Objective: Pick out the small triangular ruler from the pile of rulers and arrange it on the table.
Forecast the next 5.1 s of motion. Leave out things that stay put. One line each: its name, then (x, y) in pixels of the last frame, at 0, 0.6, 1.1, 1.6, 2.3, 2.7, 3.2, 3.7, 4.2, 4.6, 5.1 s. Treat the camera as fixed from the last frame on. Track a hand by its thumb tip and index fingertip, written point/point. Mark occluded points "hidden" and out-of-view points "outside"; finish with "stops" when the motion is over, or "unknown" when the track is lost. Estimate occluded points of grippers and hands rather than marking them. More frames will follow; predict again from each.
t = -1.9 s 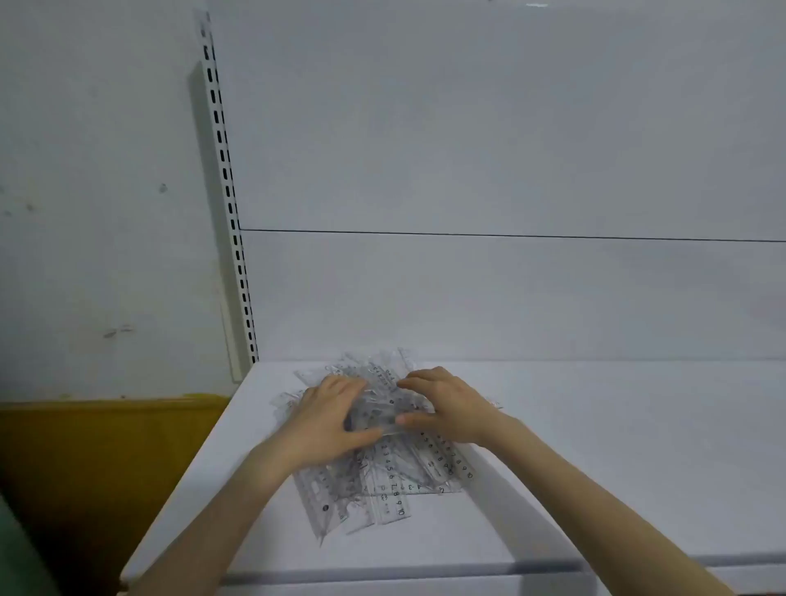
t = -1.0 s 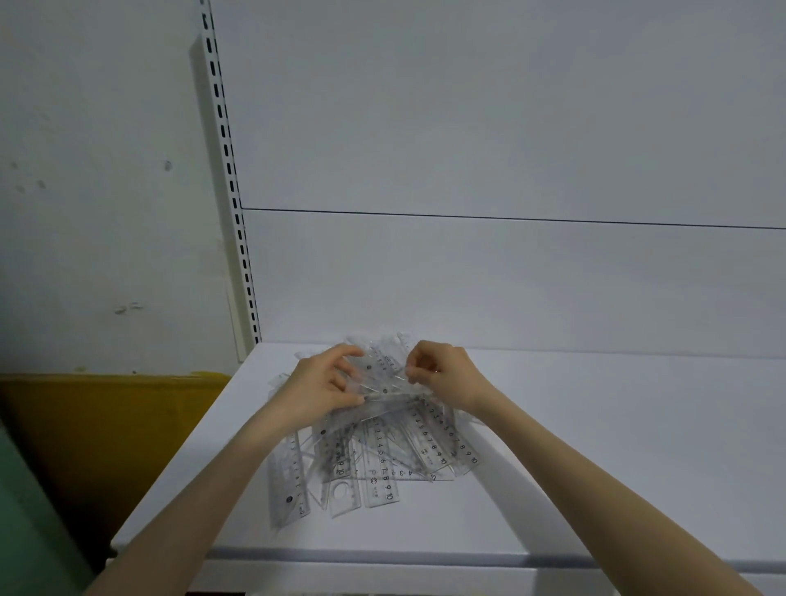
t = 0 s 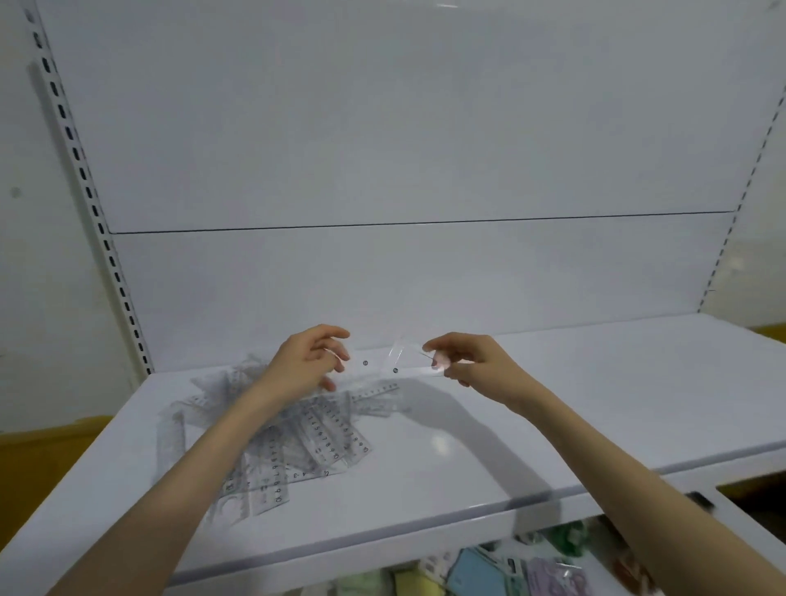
small clear isosceles set square: (352, 367) (496, 368) (488, 346) (470, 347) stops
clear 30-60 set square: (408, 361) (569, 352) (566, 354) (560, 351) (578, 344) (574, 347) (579, 344) stops
left hand: (326, 362)/(349, 341) (478, 353)/(491, 338) (495, 353)/(483, 329) (476, 353)/(466, 334) (477, 355)/(468, 340) (476, 356)/(474, 340) (455, 349)/(457, 338) (320, 383)/(318, 377) (168, 430)/(175, 423) (184, 431)/(192, 425) (238, 439)/(242, 417)
right hand: (452, 372)/(424, 355) (608, 365)/(592, 337) (602, 358)/(583, 333) (589, 353)/(572, 336) (598, 347)/(594, 330) (601, 347)/(588, 339) (566, 332)/(550, 317) (438, 363)/(422, 345) (307, 414)/(297, 403) (283, 401)/(292, 401) (277, 402)/(285, 387)

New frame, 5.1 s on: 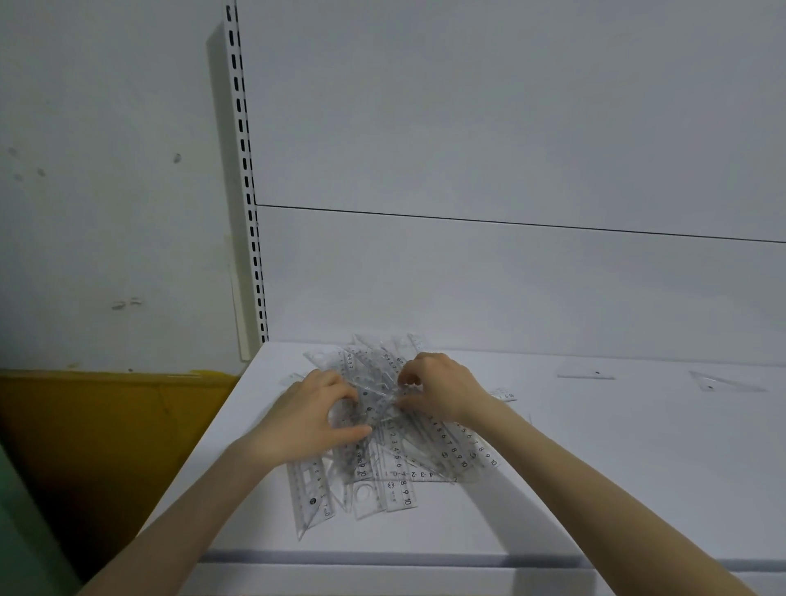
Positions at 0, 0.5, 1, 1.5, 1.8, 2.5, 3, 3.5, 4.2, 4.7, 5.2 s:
small clear isosceles set square: hidden hidden (365, 385) (370, 376) (373, 365) (464, 396) (638, 419) (636, 390) (598, 375) (596, 378) (593, 380)
clear straight ruler: hidden hidden hidden (399, 392) (405, 388) (542, 397) (768, 419) outside (713, 382) (752, 388) outside
left hand: (375, 428)/(364, 402) (367, 409)/(363, 382) (343, 382)/(352, 374) (348, 373)/(363, 368) (365, 344)/(366, 336) (449, 391)/(463, 391) (623, 394)/(644, 394) (647, 404)/(630, 382) (609, 384)/(595, 365) (698, 402)/(699, 381) outside
right hand: (397, 394)/(402, 379) (408, 394)/(403, 379) (412, 367)/(387, 372) (366, 401)/(405, 420) (390, 394)/(403, 404) (541, 419)/(544, 394) (760, 435)/(747, 429) (782, 453)/(771, 425) (722, 414)/(711, 390) (739, 413)/(739, 395) outside

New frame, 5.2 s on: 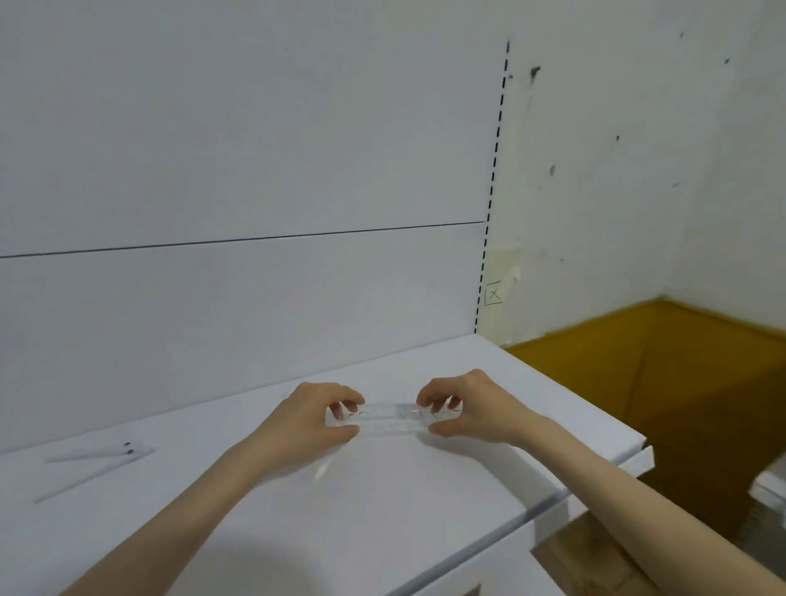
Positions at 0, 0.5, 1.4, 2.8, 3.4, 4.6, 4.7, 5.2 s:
clear straight ruler: (391, 413) (435, 362) (452, 363) stops
left hand: (354, 428)/(366, 404) (356, 423)/(363, 415) (245, 472)/(257, 466) unknown
right hand: (432, 427)/(421, 406) (466, 362)/(457, 354) (392, 397)/(375, 382) outside outside outside outside outside

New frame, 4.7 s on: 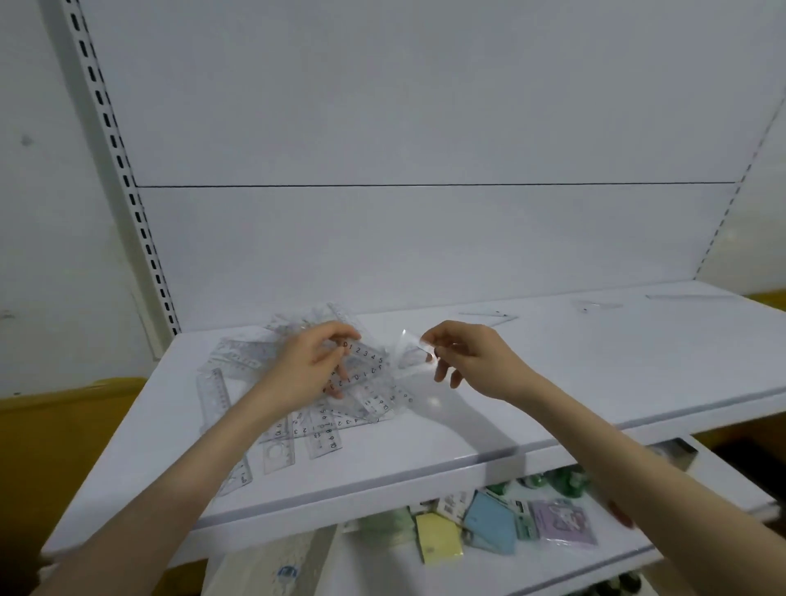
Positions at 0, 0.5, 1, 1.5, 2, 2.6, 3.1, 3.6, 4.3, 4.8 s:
small set square with black numbers: (360, 361) (464, 345) (483, 329) (467, 319) (499, 316) (491, 319) (506, 317) stops
small clear set square: (410, 351) (527, 343) (543, 337) (495, 319) hidden hidden hidden hidden hidden hidden
left hand: (340, 350)/(361, 337) (445, 341)/(465, 320) (488, 344)/(478, 310) (474, 333)/(460, 299) (502, 324)/(494, 298) (426, 350)/(435, 340) (420, 356)/(414, 353) (266, 371)/(274, 359) (201, 391)/(210, 384) (269, 360)/(279, 355)
right hand: (441, 347)/(425, 349) (572, 346)/(542, 340) (572, 327)/(555, 316) (519, 315)/(507, 303) (534, 303)/(511, 299) (518, 312)/(514, 308) (515, 318)/(500, 306) (429, 351)/(413, 335) (325, 347)/(330, 341) (346, 325)/(345, 326)

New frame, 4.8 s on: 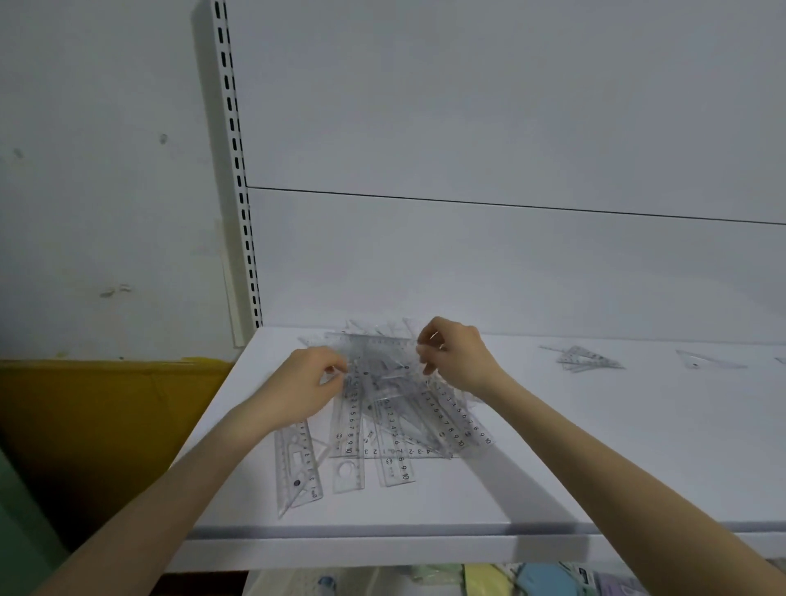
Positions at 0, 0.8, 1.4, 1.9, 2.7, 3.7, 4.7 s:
clear straight ruler with black numbers: (382, 343) (478, 346) (484, 354) (469, 350) (601, 366) outside outside
clear 30-60 set square: hidden hidden (431, 375) (397, 356) (541, 372) (768, 369) (783, 372)
left hand: (344, 371)/(353, 366) (414, 382)/(413, 366) (417, 378)/(426, 379) (369, 364)/(377, 366) (514, 378)/(522, 372) (743, 368)/(760, 361) (771, 372)/(781, 365)
right hand: (424, 345)/(423, 347) (542, 367)/(540, 368) (552, 378)/(551, 378) (539, 386)/(537, 387) (717, 415)/(717, 416) outside outside

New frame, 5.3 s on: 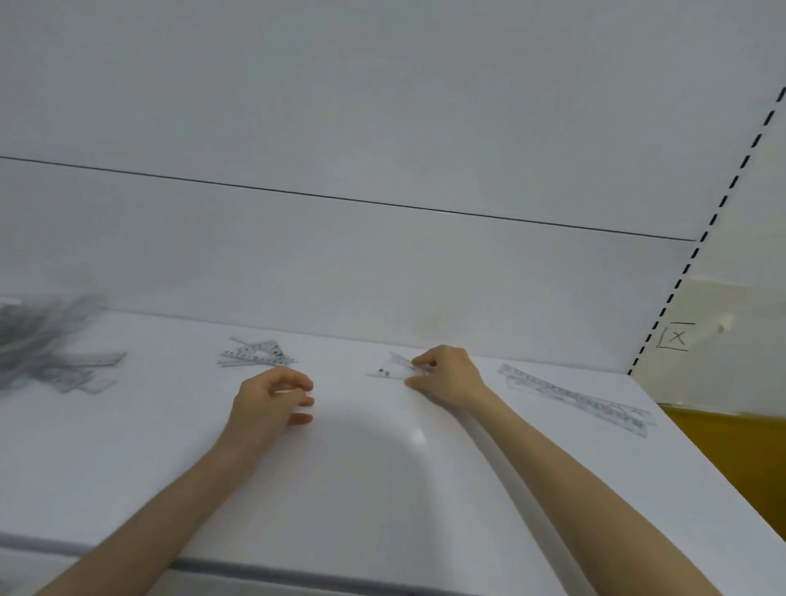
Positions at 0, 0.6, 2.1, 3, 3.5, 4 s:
clear 30-60 set square: (400, 367) (380, 370) stops
clear triangular ruler: hidden hidden hidden hidden (25, 335) (22, 282)
left hand: (299, 398)/(308, 392) (207, 395)/(220, 393) outside outside outside outside
right hand: (409, 381)/(414, 363) (357, 379)/(360, 347) outside/(10, 329) outside/(1, 342) (18, 339)/(44, 317) (24, 293)/(22, 302)

